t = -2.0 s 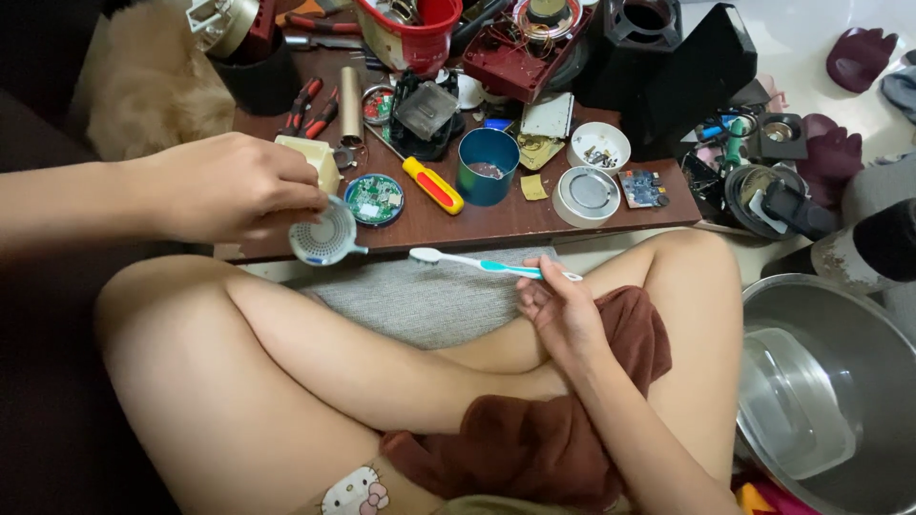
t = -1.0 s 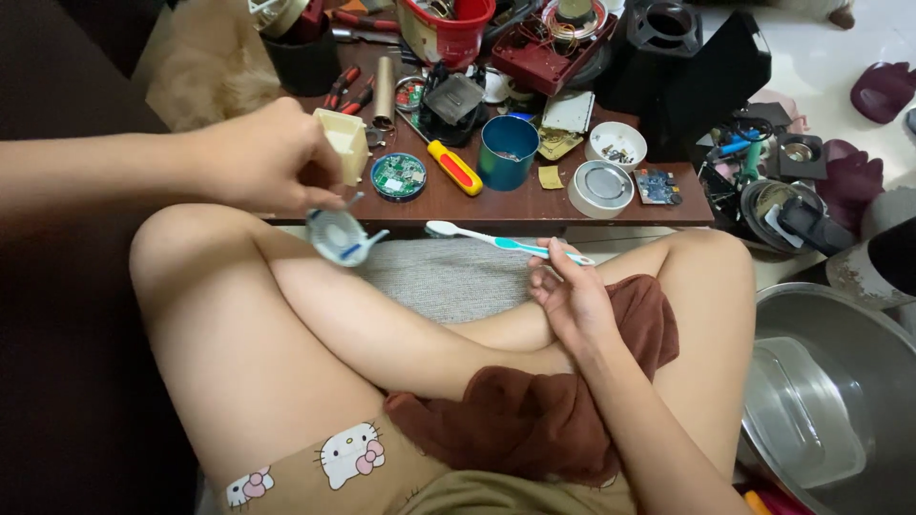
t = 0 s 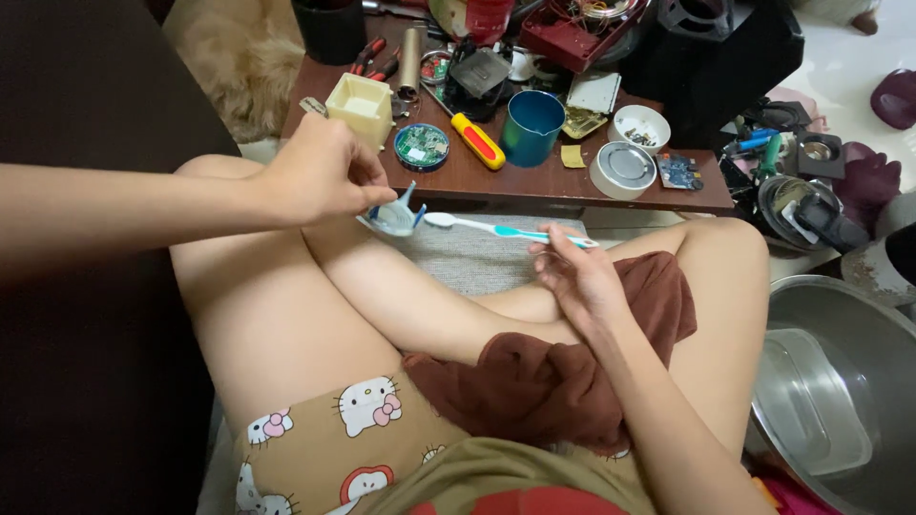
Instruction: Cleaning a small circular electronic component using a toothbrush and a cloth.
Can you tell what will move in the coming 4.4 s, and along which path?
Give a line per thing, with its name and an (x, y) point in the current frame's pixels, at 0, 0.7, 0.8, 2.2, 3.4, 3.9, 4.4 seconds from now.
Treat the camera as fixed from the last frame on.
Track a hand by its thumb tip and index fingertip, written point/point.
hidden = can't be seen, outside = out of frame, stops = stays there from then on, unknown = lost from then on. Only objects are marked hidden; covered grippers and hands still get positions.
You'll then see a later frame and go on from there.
round blue and gray speaker grille: (392, 216) (404, 229) (402, 229) (413, 244) (396, 217) (455, 192) (450, 177)
white and teal toothbrush: (508, 232) (496, 241) (508, 234) (488, 239) (560, 206) (545, 208) (487, 220)
left hand: (387, 194)/(377, 186) (396, 209)/(390, 199) (397, 208)/(390, 198) (401, 217)/(396, 207) (395, 200)/(379, 196) (423, 174)/(421, 188) (411, 176)/(403, 186)
right hand: (558, 230)/(544, 231) (546, 232)/(529, 233) (559, 227)/(541, 228) (541, 237)/(518, 235) (542, 245)/(532, 228) (534, 242)/(521, 231) (501, 254)/(498, 216)

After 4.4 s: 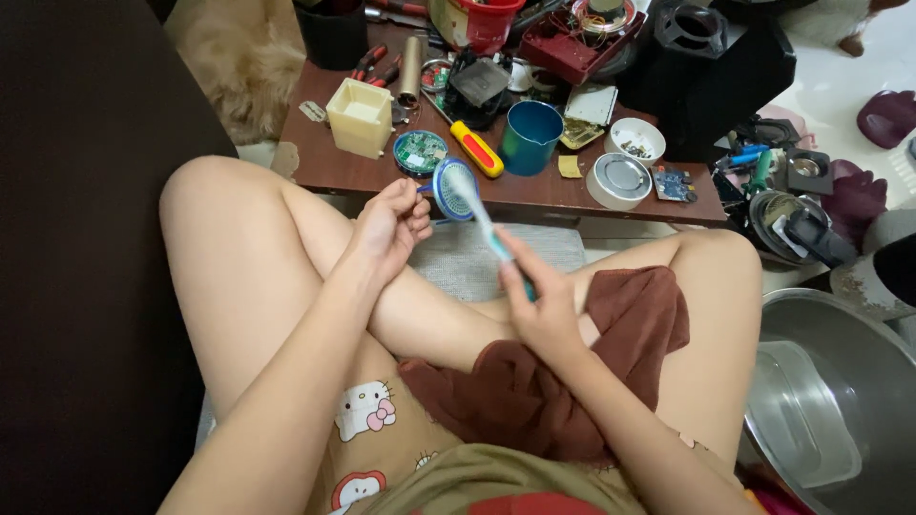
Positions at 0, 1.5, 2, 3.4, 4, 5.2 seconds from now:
white and teal toothbrush: (491, 235) (494, 230) (488, 236) (485, 233) (513, 220) (512, 190)
left hand: (415, 189)/(407, 198) (408, 177)/(406, 193) (409, 178)/(407, 192) (402, 175)/(401, 189) (415, 188)/(417, 197) (413, 179)/(413, 202)
right hand: (504, 268)/(501, 231) (509, 261)/(505, 228) (504, 264)/(500, 231) (504, 264)/(501, 232) (524, 254)/(528, 218) (529, 211)/(524, 228)

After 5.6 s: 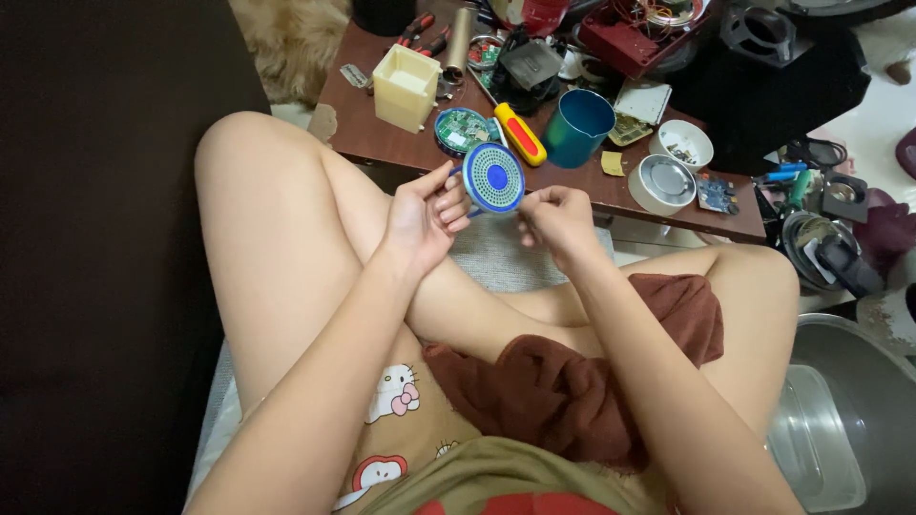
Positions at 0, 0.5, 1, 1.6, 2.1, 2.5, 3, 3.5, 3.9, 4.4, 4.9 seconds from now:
round blue and gray speaker grille: (494, 177) (494, 178) (507, 203) (513, 208) hidden hidden hidden hidden hidden hidden hidden
white and teal toothbrush: (552, 192) (526, 196) (514, 158) stops
brown cloth: (565, 385) (565, 385) (577, 393) (614, 374) (526, 348) (549, 334) (574, 342) (548, 283) (528, 296) (496, 262) (525, 255)
left hand: (447, 162)/(444, 188) (448, 162)/(446, 189) (465, 172)/(460, 199) (475, 177)/(468, 201) (467, 186)/(486, 190) (496, 204)/(515, 209) (560, 292)/(552, 283) (539, 184)/(511, 229) (560, 244)/(535, 212) (449, 160)/(460, 155) (504, 234)/(516, 210)
right hand: (520, 200)/(521, 206) (528, 202)/(524, 206) (627, 288)/(672, 272) (635, 205)/(630, 209) (461, 223)/(483, 186) (574, 183)/(570, 213) (662, 173)/(656, 209) (645, 171)/(611, 183) (571, 173)/(551, 208) (522, 357)/(504, 299) (559, 240)/(541, 217)

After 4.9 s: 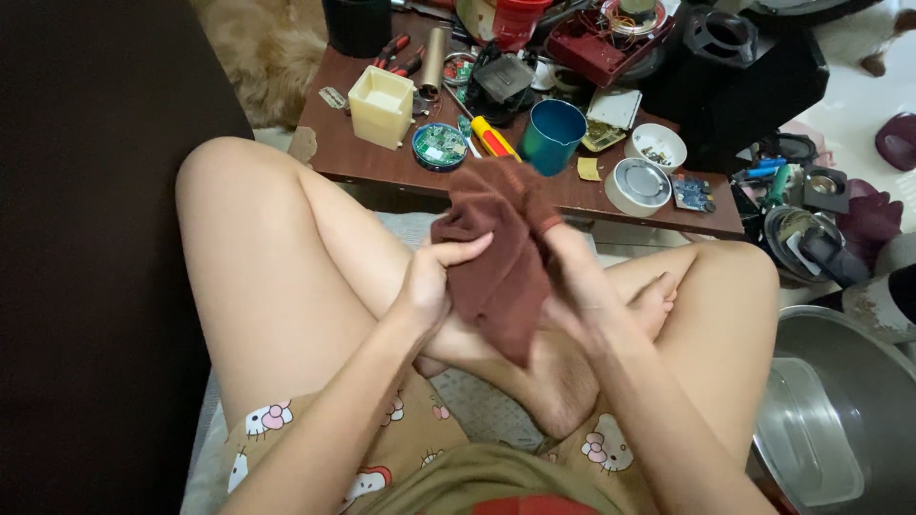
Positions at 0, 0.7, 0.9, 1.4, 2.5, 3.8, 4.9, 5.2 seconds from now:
brown cloth: (497, 255) (493, 262) (491, 268) (494, 277) (511, 281) (445, 235) (474, 306) (475, 294)
left hand: (481, 237)/(493, 214) (485, 249)/(496, 231) (489, 248)/(494, 227) (506, 242)/(508, 232) (519, 245)/(524, 245) (399, 200)/(458, 192) (439, 201)/(473, 202) (439, 199)/(487, 200)
right hand: (535, 241)/(518, 221) (533, 201)/(527, 184) (543, 216)/(520, 207) (522, 224)/(502, 212) (526, 223)/(513, 225) (425, 238)/(434, 195) (439, 234)/(455, 222) (447, 226)/(463, 217)

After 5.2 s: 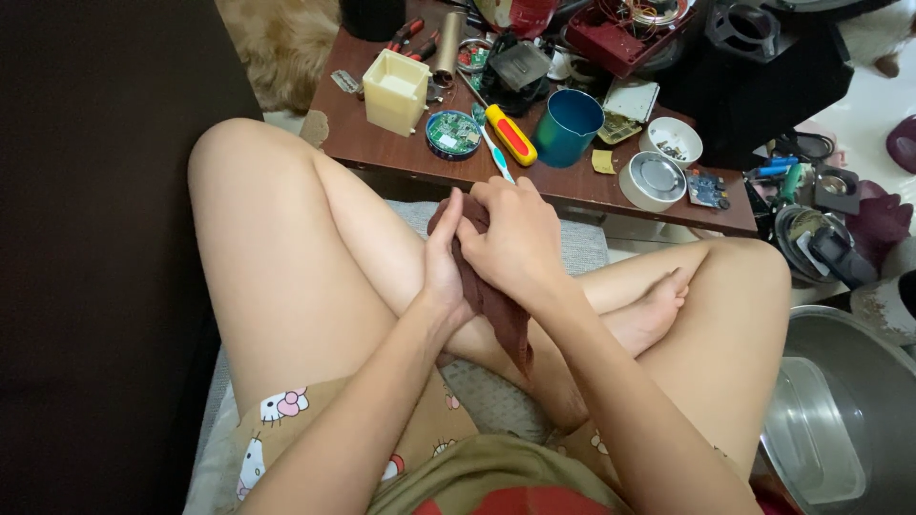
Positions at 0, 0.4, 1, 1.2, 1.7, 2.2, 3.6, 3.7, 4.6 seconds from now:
brown cloth: (487, 289) (485, 281) (498, 291) (496, 288) (496, 288) (501, 280) (523, 225) (532, 222) (560, 253)
left hand: (452, 192)/(501, 194) (436, 197)/(500, 195) (464, 198)/(514, 209) (466, 191)/(525, 217) (483, 198)/(520, 225) (491, 204)/(513, 215) (478, 206)/(511, 190) (488, 204)/(527, 210) (340, 185)/(346, 171)
right hand: (461, 219)/(477, 211) (457, 204)/(478, 205) (427, 208)/(463, 218) (431, 224)/(463, 202) (443, 223)/(465, 213) (464, 209)/(498, 211) (490, 222)/(513, 209) (508, 218)/(524, 204) (587, 213)/(588, 201)

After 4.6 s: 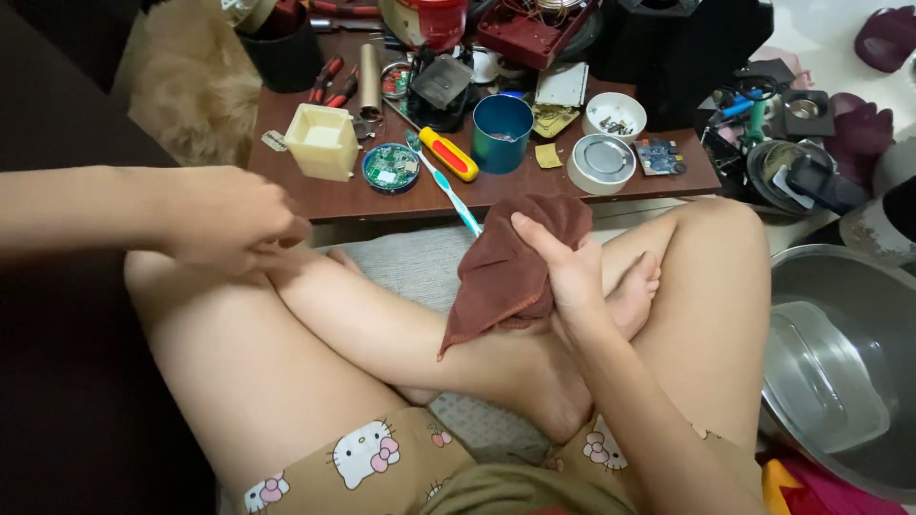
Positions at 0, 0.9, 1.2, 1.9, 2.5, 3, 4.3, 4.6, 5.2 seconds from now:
round blue and gray speaker grille: hidden hidden hidden hidden hidden hidden (448, 298) (400, 308) (390, 329)
brown cloth: (510, 266) (471, 280) (426, 242) (435, 278) (436, 302) (447, 304) (476, 270) (446, 296) (445, 322)
left hand: (271, 259)/(276, 242) (290, 291)/(285, 262) (373, 300)/(372, 260) (392, 289)/(411, 278) (422, 309)/(424, 313) (426, 332)/(432, 310) (450, 345)/(452, 218) (412, 357)/(429, 235) (447, 318)/(424, 301)
right hand: (522, 222)/(526, 205) (487, 242)/(486, 227) (470, 235)/(460, 196) (436, 294)/(440, 260) (454, 264)/(429, 265) (451, 284)/(436, 276) (506, 234)/(502, 228) (464, 251)/(442, 250) (509, 224)/(512, 263)

